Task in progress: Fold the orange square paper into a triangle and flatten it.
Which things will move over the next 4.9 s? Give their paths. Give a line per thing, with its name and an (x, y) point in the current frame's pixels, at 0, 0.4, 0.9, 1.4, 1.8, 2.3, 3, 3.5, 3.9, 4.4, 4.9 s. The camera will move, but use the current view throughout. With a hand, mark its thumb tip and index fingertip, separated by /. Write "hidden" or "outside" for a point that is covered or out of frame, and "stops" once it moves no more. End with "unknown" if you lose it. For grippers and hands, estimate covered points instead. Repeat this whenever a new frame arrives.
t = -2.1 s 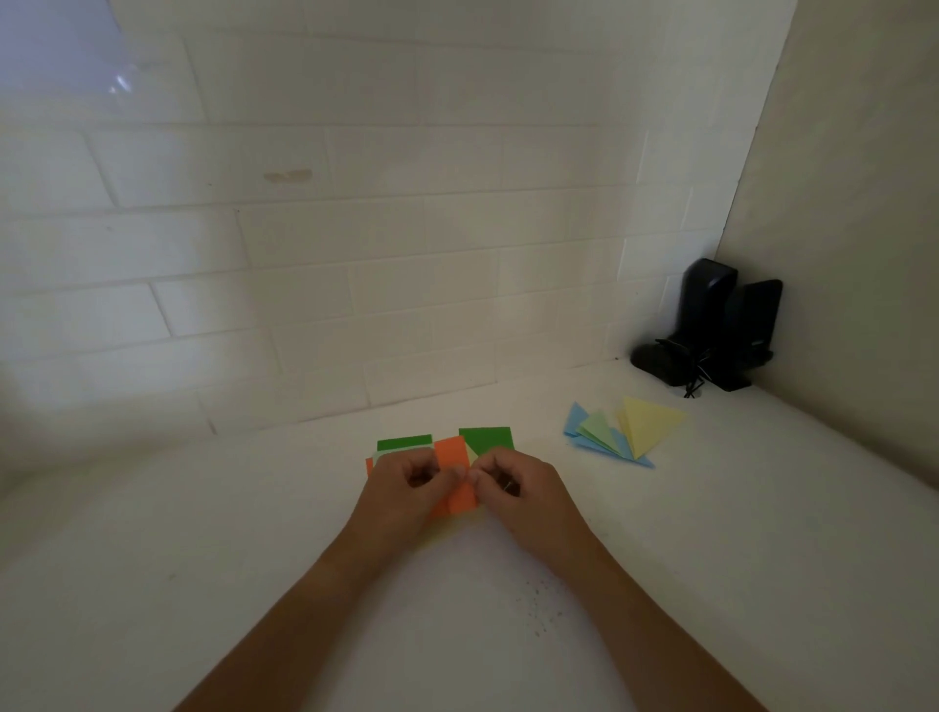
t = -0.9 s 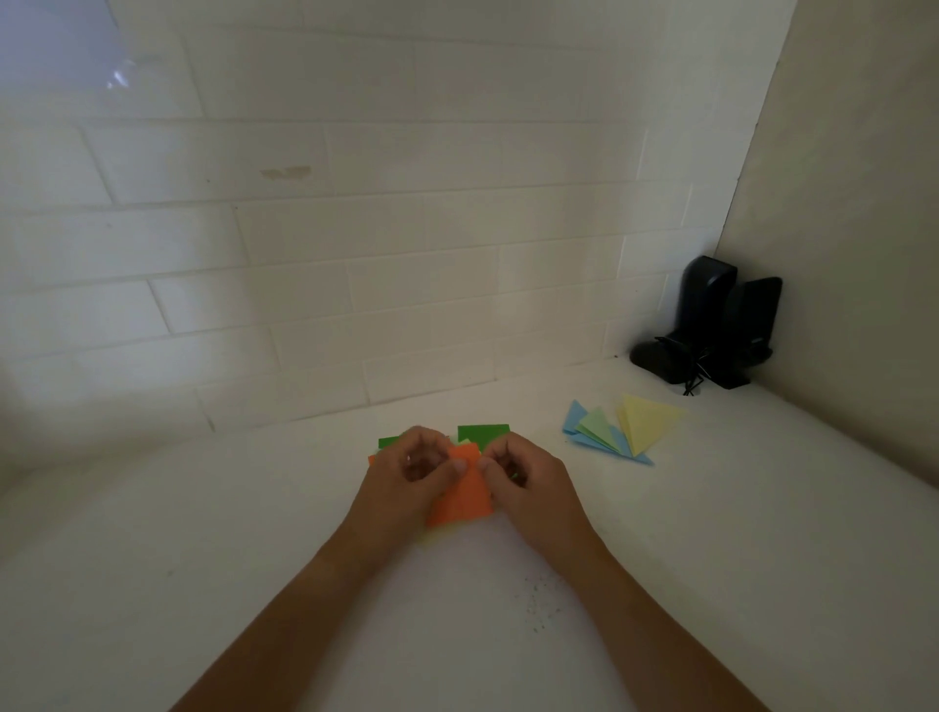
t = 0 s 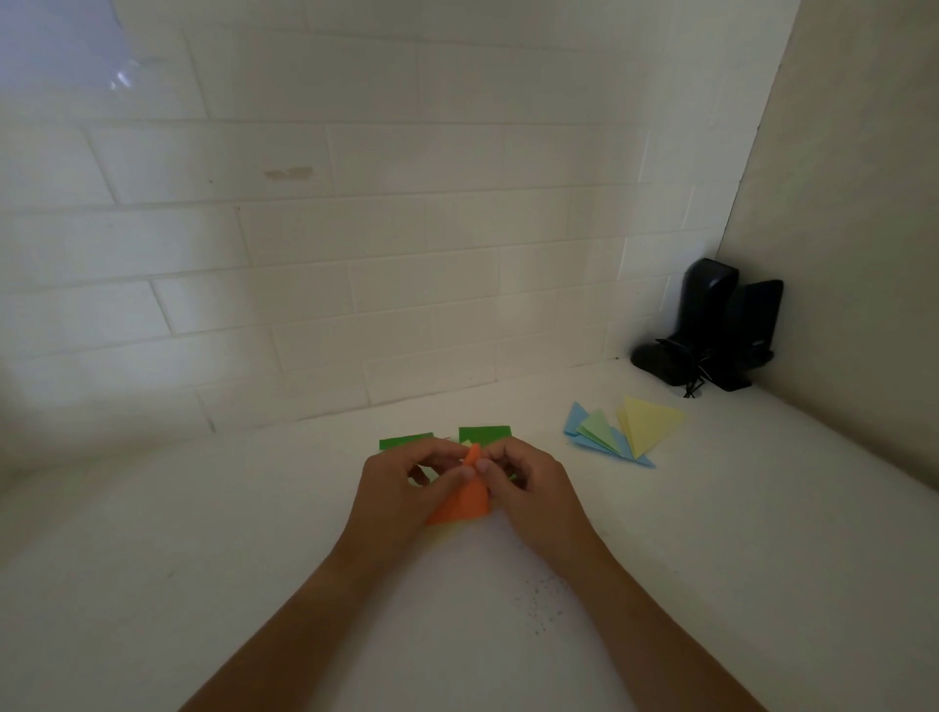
orange folding paper: (464, 493) (466, 497) (467, 501) (469, 505) (470, 507) (468, 515) (474, 494) (468, 488) (466, 491) (470, 476) (464, 467)
left hand: (467, 470)/(474, 454) (466, 469)/(470, 450) (461, 472)/(464, 459) (465, 470)/(468, 465) (460, 465)/(467, 470) (454, 463)/(459, 481) (465, 471)/(466, 489) (455, 464)/(457, 490) (457, 458)/(447, 492) (451, 481)/(452, 434) (458, 477)/(452, 448)
right hand: (480, 459)/(475, 470) (478, 459)/(476, 472) (477, 461)/(474, 475) (476, 465)/(473, 475) (474, 467)/(471, 475) (471, 469)/(466, 485) (483, 459)/(484, 476) (478, 460)/(482, 480) (476, 460)/(479, 480) (488, 464)/(477, 454) (474, 473)/(471, 451)

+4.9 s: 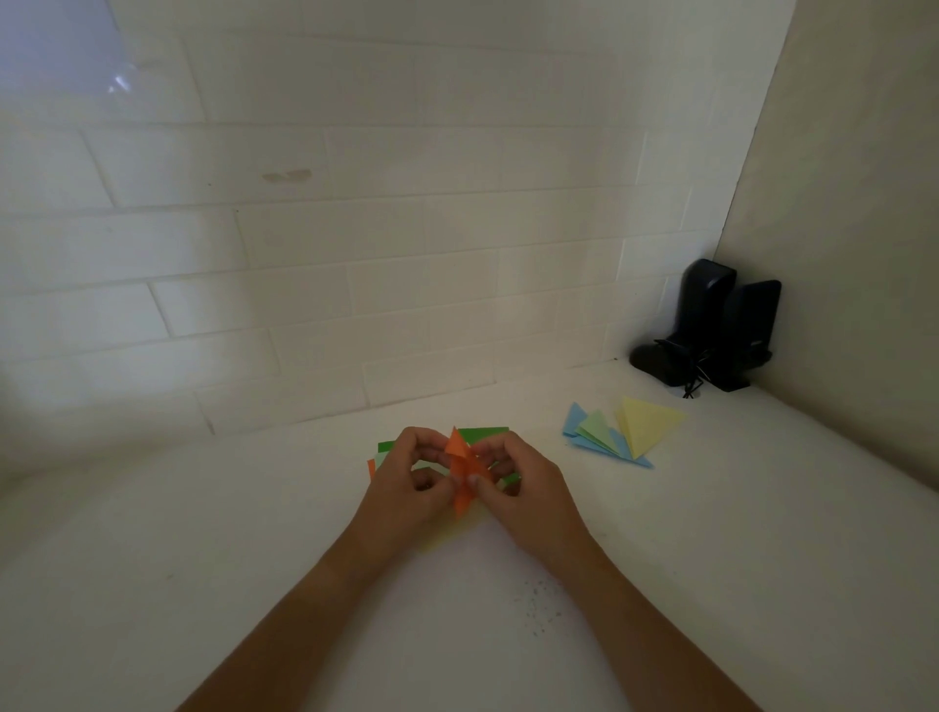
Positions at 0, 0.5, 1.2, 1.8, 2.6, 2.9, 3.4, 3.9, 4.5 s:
orange folding paper: (462, 468) (471, 491) (474, 510) (475, 515) (479, 499) (481, 491) (476, 511) (481, 509) (491, 491)
left hand: (457, 479)/(451, 450) (445, 469)/(457, 446) (453, 474)/(461, 465) (450, 471)/(452, 484) (433, 472)/(445, 471) (436, 471)/(442, 470) (439, 474)/(445, 466) (455, 470)/(462, 470) (457, 477)/(463, 486)
right hand: (472, 474)/(470, 453) (485, 460)/(475, 464) (487, 465)/(476, 459) (486, 470)/(474, 464) (475, 470)/(458, 460) (489, 447)/(459, 458) (485, 450)/(462, 479) (475, 466)/(474, 480) (474, 473)/(477, 485)

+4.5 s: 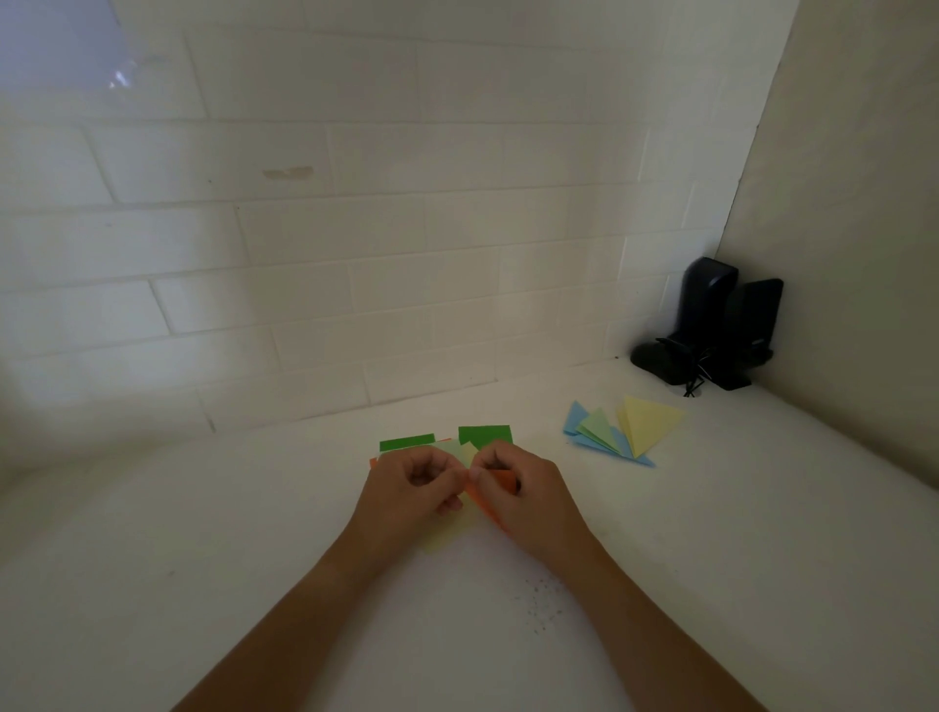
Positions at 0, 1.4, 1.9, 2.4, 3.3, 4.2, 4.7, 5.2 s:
orange folding paper: (491, 489) (485, 485) (471, 457) (469, 449) (462, 449) stops
left hand: (458, 475)/(464, 484) (468, 486)/(467, 486) (462, 476)/(452, 498) (463, 463)/(456, 495) (446, 461)/(445, 463) (442, 470)/(451, 451) (455, 468)/(456, 459) (463, 475)/(465, 469)
right hand: (475, 471)/(478, 483) (489, 456)/(487, 461) (474, 465)/(486, 444) (487, 455)/(484, 468) (480, 461)/(485, 442) (491, 455)/(486, 449) (490, 451)/(481, 455) (467, 473)/(477, 443)

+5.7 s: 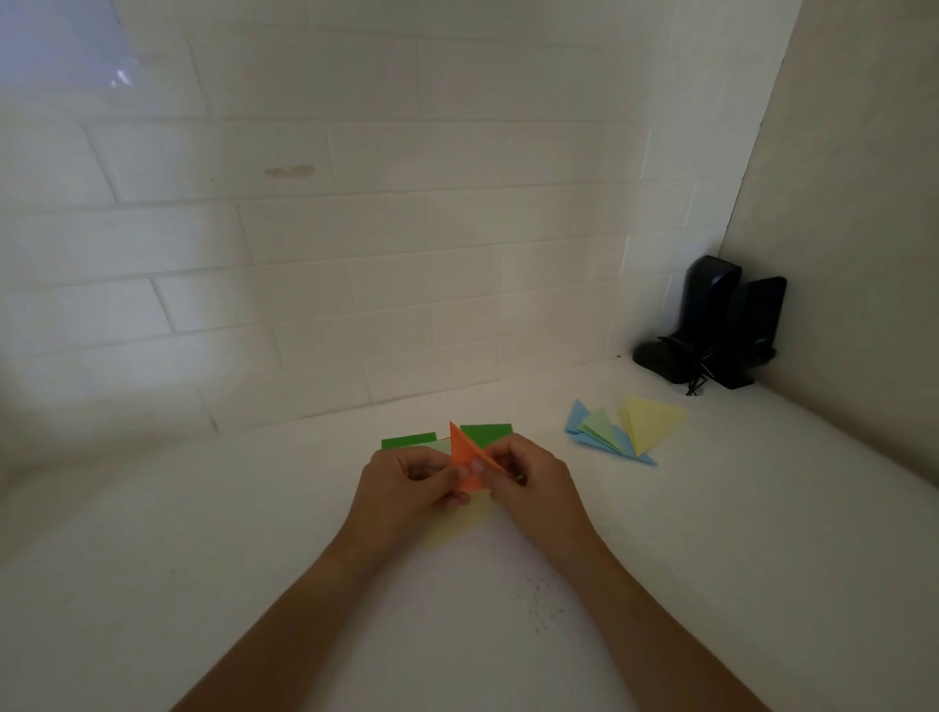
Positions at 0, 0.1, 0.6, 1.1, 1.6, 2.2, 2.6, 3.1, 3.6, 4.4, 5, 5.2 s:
left hand: (464, 471)/(468, 473) (465, 472)/(468, 473) (466, 476)/(466, 477) (463, 471)/(462, 488) (465, 471)/(458, 495) (461, 465)/(456, 488) (451, 472)/(455, 493) (459, 465)/(460, 493) (465, 467)/(468, 487) (454, 467)/(456, 496) (443, 454)/(458, 450) (463, 477)/(467, 465)
right hand: (476, 462)/(480, 466) (475, 463)/(478, 470) (483, 461)/(480, 472) (485, 459)/(482, 470) (483, 459)/(480, 469) (478, 454)/(474, 461) (486, 452)/(483, 474) (482, 459)/(488, 476) (476, 461)/(489, 479) (486, 453)/(488, 470) (487, 456)/(493, 478) (496, 453)/(496, 469)

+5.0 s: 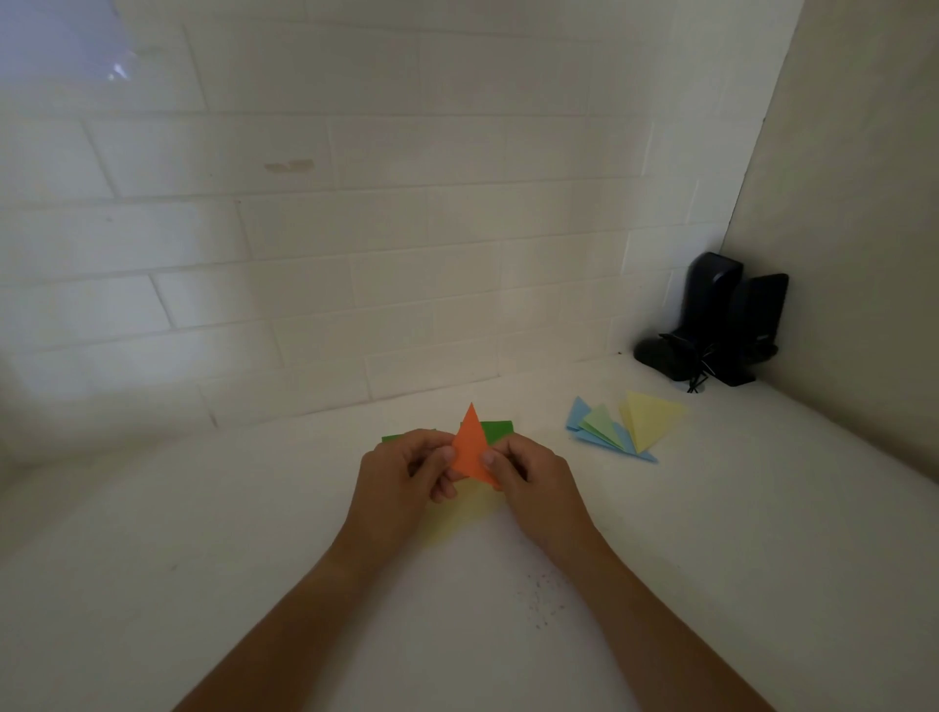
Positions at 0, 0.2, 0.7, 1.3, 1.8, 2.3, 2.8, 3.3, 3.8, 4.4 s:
orange folding paper: (472, 449) (473, 456) (468, 451) (455, 438) (445, 449) (443, 445) (448, 470) (454, 489) stops
left hand: (444, 451)/(459, 446) (463, 474)/(468, 462) (461, 473)/(465, 468) (446, 458)/(444, 451) (463, 467)/(467, 462) (462, 467)/(465, 452) (456, 454)/(461, 459) (457, 468)/(465, 474) stops

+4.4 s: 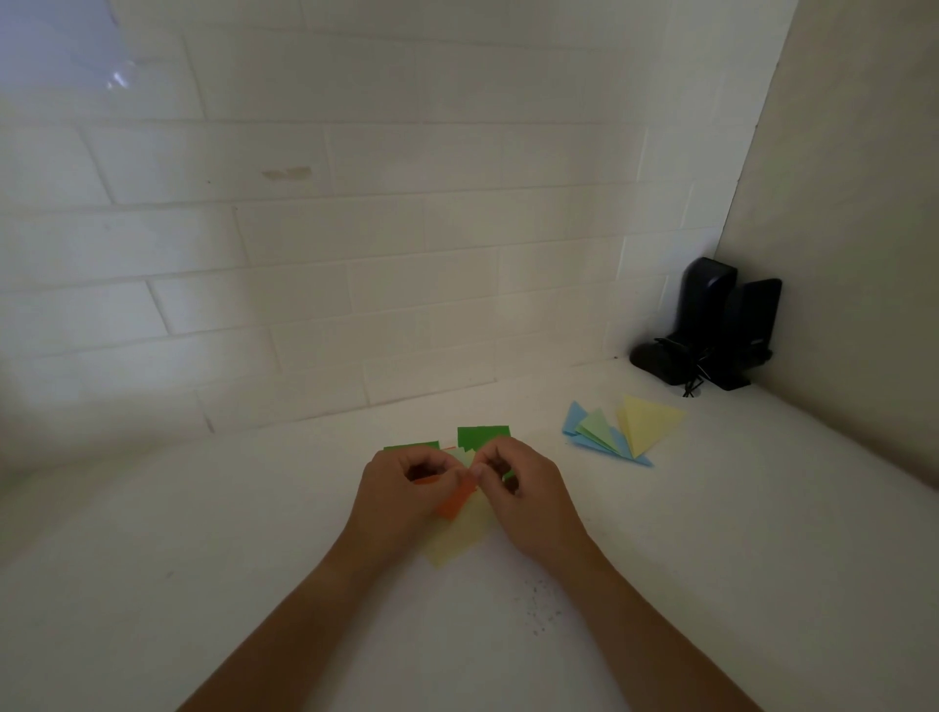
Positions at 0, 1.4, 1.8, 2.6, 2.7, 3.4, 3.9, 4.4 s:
orange folding paper: (453, 495) (476, 480) (491, 494) (466, 516) (460, 508) (449, 487) (469, 477) (571, 438)
pale yellow square paper: (465, 523) (465, 523) (465, 523) (465, 523) (465, 523) (465, 523) (465, 523) (521, 514)
left hand: (458, 473)/(466, 479) (447, 465)/(453, 463) (460, 485)/(470, 494) (453, 469)/(457, 476) (444, 460)/(446, 469) (435, 449)/(436, 461) (450, 455)/(461, 462) (487, 511)/(494, 489)
right hand: (479, 466)/(479, 475) (485, 460)/(483, 465) (500, 449)/(506, 435) (469, 469)/(463, 480) (472, 470)/(467, 483) (474, 468)/(472, 480) (497, 465)/(485, 472) (578, 462)/(576, 440)

